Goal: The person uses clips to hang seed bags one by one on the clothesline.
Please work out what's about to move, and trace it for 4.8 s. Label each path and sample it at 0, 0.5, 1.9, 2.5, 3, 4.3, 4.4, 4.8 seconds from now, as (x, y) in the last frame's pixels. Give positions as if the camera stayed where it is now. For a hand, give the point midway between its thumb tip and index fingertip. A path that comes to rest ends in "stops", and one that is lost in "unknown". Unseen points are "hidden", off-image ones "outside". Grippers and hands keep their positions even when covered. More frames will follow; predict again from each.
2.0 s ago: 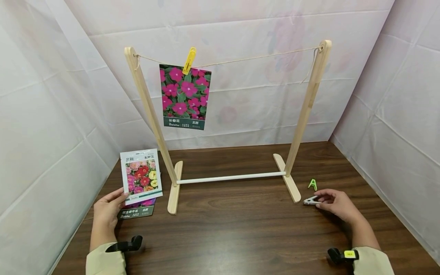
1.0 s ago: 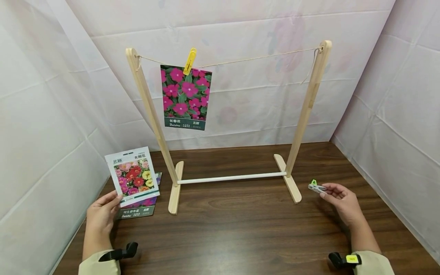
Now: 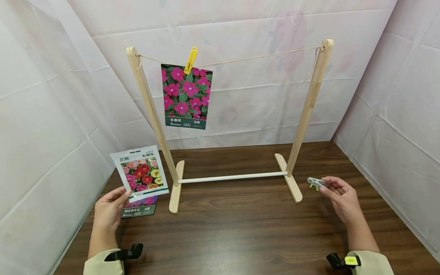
white seed packet with red and yellow flowers: (141, 173) (149, 171) (183, 165) (192, 160) (203, 156) (222, 138) (222, 136) (224, 127)
gray clothespin: (317, 182) (314, 180) (303, 176) (304, 170) (301, 167) (292, 153) (292, 151) (288, 138)
left hand: (121, 190) (130, 189) (159, 179) (169, 174) (178, 169) (197, 152) (198, 151) (199, 142)
right hand: (317, 185) (314, 183) (304, 180) (304, 174) (299, 169) (293, 152) (293, 150) (289, 135)

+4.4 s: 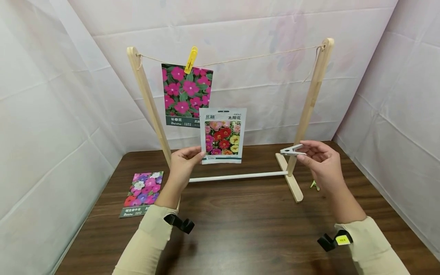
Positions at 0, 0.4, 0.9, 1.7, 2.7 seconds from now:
white seed packet with red and yellow flowers: (223, 136) (225, 126) (229, 116) (235, 106) (238, 101)
gray clothespin: (293, 150) (288, 137) (283, 115) (267, 85) (247, 56)
left hand: (198, 150) (199, 141) (204, 131) (208, 121) (211, 117)
right hand: (294, 149) (290, 135) (285, 112) (269, 81) (247, 50)

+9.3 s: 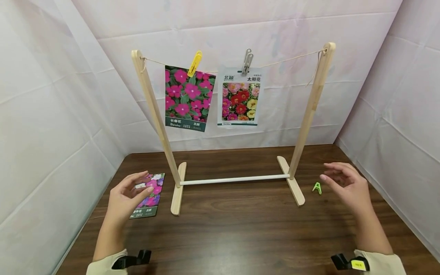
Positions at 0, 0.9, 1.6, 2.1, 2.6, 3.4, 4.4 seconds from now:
left hand: (142, 181) (120, 193) (121, 206) (124, 206) (128, 204) stops
right hand: (320, 173) (321, 186) (315, 189) (320, 194) (321, 194) (325, 190) (325, 187)

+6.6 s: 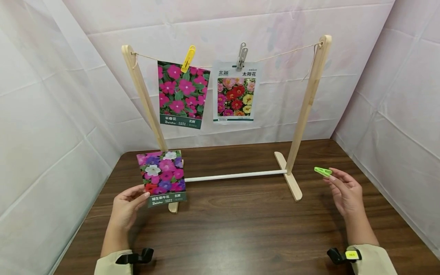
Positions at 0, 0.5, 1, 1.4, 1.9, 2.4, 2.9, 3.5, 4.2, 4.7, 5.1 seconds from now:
seed packet with pink, purple and white flowers: (162, 178) (176, 176) (191, 176) (203, 177) (218, 178) (225, 171) (232, 165) (242, 157) (255, 144) (268, 128) (273, 117)
green clothespin: (323, 172) (321, 173) (320, 172) (319, 172) (316, 174) (312, 167) (309, 157) (314, 143) (313, 127) (314, 107) (307, 87)
left hand: (140, 191) (153, 187) (166, 188) (178, 188) (193, 187) (200, 181) (206, 175) (215, 165) (229, 152) (240, 139) (245, 129)
right hand: (326, 174) (324, 173) (324, 172) (323, 173) (319, 173) (316, 166) (312, 155) (317, 139) (317, 121) (318, 103) (311, 81)

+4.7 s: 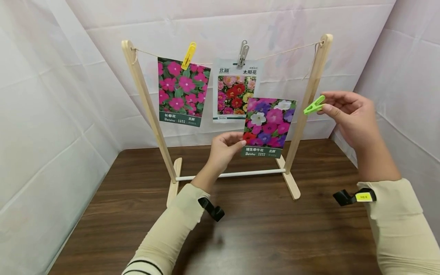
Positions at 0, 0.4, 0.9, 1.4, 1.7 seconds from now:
seed packet with pink, purple and white flowers: (268, 127) (273, 115) (276, 104) (280, 98) (283, 95)
green clothespin: (315, 105) (308, 85) (307, 70) (310, 54) (308, 44)
left hand: (240, 138) (245, 127) (248, 118) (252, 113) (255, 110)
right hand: (319, 101) (312, 79) (311, 60) (315, 42) (311, 31)

